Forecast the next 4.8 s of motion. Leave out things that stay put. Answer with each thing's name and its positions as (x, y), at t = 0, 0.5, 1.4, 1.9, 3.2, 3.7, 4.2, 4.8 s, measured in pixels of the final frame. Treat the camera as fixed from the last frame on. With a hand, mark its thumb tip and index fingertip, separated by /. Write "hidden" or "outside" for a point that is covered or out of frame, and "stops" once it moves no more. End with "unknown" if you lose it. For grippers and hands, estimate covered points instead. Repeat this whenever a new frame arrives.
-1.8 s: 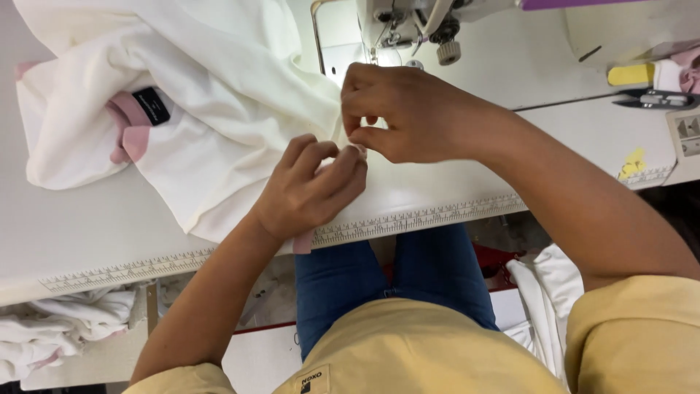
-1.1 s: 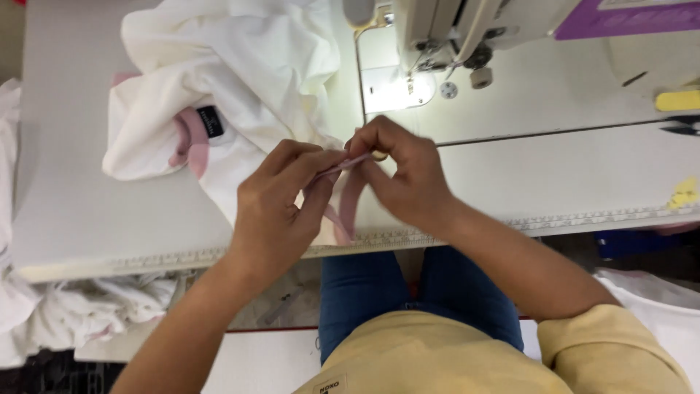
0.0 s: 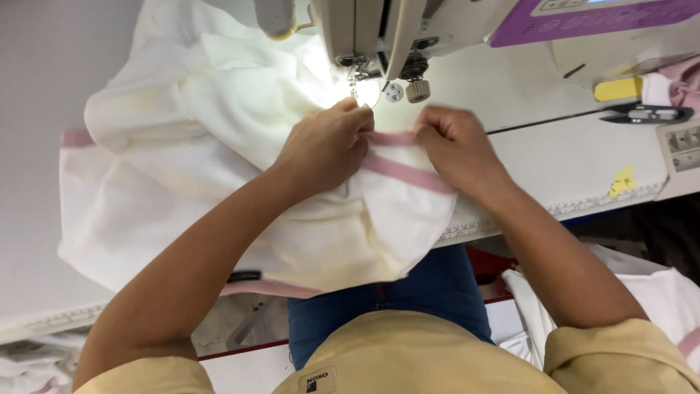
white shirt with pink trim: (235, 159) (241, 147) (229, 137) (227, 146) (238, 137) (237, 135) (233, 140) (229, 129)
left hand: (358, 140)/(367, 134) (359, 142)/(350, 143) (348, 120)/(334, 126) (342, 116)/(338, 105) (348, 114)/(330, 126) (352, 114)/(325, 130) (343, 107)/(316, 123) (338, 101)/(312, 118)
right hand: (417, 131)/(419, 140) (386, 148)/(367, 121) (388, 129)/(362, 109) (388, 132)/(366, 113) (388, 134)/(377, 121) (392, 135)/(387, 125) (414, 111)/(382, 117) (422, 99)/(409, 91)

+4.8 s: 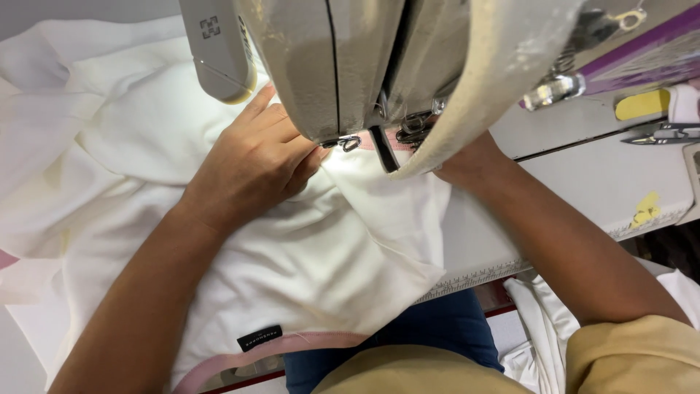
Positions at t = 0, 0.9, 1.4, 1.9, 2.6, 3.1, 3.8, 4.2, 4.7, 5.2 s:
white shirt with pink trim: (186, 186) (191, 222) (135, 225) (131, 215) (128, 209) (133, 207) (114, 214) (70, 225) stops
left hand: (320, 141)/(290, 163) (304, 175)/(296, 149) (138, 98)/(147, 80) (88, 64)/(106, 55) (70, 58)/(92, 58) (68, 56)/(90, 56) (45, 64)/(43, 46) (32, 302)/(45, 275) outside (375, 270)/(381, 268)
right hand: (419, 126)/(402, 114) (344, 228)/(330, 205) (174, 71)/(180, 81) (144, 65)/(107, 34) (140, 82)/(103, 63) (161, 81)/(119, 56) (93, 160)/(45, 162) (334, 388)/(302, 367) (428, 362)/(395, 337) (435, 229)/(411, 237)

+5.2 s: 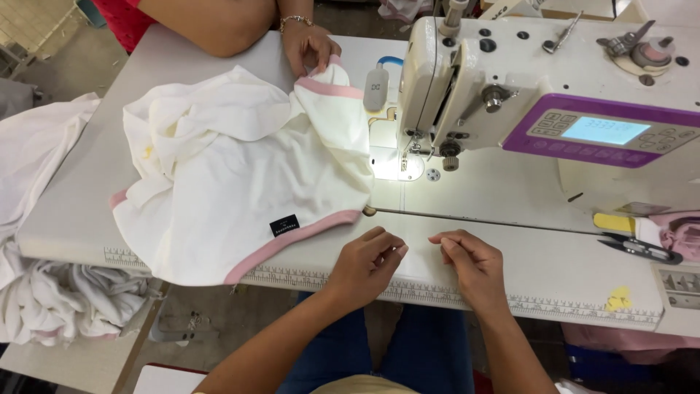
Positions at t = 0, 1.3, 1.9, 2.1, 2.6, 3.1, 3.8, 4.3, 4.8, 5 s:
left hand: (401, 248)/(404, 250) (411, 262)/(410, 263) (407, 263)/(407, 264) (407, 262)/(406, 263) (408, 265)/(408, 263) (410, 266)/(410, 264) (411, 268)/(411, 266) (411, 269)/(410, 268) (408, 275)/(407, 275) (407, 276)/(405, 277)

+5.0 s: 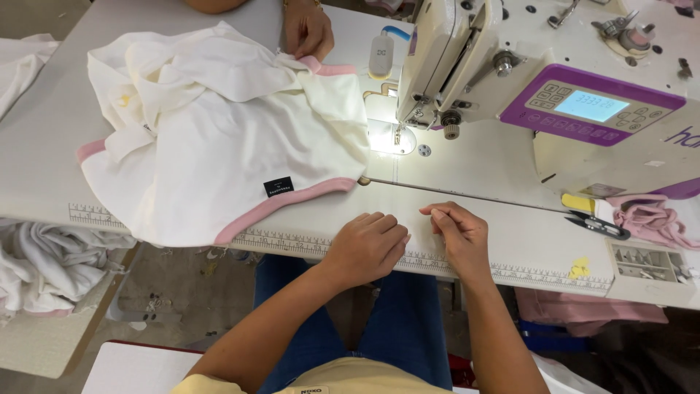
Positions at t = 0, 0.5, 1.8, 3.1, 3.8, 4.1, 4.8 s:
white shirt with pink trim: (227, 129) (227, 129) (222, 136) (203, 137) stops
left hand: (406, 237)/(403, 239) (406, 237)/(404, 238) (315, 48)/(280, 29) (262, 53)/(275, 44) (261, 48)/(271, 46) (262, 51)/(271, 48) (280, 48)/(281, 49)
right hand: (435, 210)/(420, 213) (435, 211)/(420, 213) (400, 203)/(389, 202) (280, 117)/(265, 88) (278, 112)/(265, 93) (280, 109)/(269, 95) (282, 113)/(272, 98)

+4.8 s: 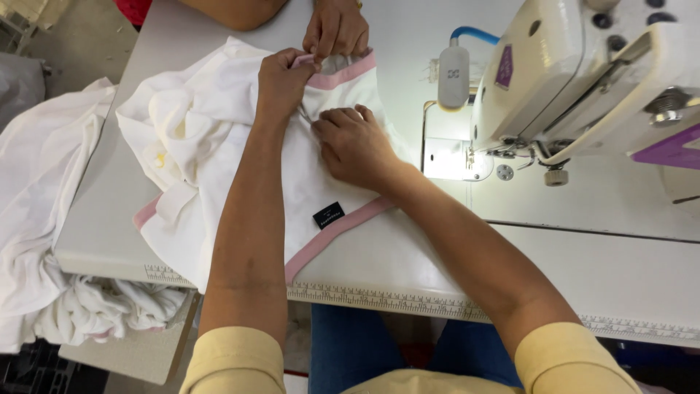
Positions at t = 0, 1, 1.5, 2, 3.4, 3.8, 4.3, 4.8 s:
white shirt with pink trim: (249, 159) (250, 167) (257, 181) (268, 158) (314, 125) (269, 155) (270, 152) (263, 151)
left hand: (318, 67)/(320, 67) (279, 173)/(273, 161) (311, 154)/(300, 153) unknown
right hand: (326, 144)/(314, 127) (371, 157)/(370, 144) (352, 202)/(341, 181) (357, 185)/(349, 151) (388, 168)/(373, 146) (360, 185)/(342, 159) (360, 186)/(341, 158) (362, 128)/(366, 130)

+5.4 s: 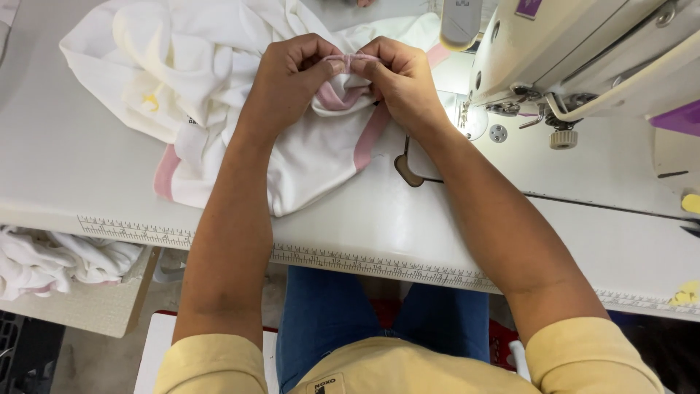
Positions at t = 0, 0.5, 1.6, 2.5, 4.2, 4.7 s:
white shirt with pink trim: (235, 93) (207, 73) (226, 78) (213, 71) (214, 69) (325, 49)
left hand: (342, 61)/(341, 70) (282, 30)/(277, 39) (318, 43)/(336, 48) (320, 44)/(317, 38) (310, 33)/(318, 29) (328, 41)/(308, 73)
right hand: (351, 58)/(355, 70) (375, 161)/(338, 135) (413, 149)/(400, 136) outside (596, 348)/(522, 368) outside

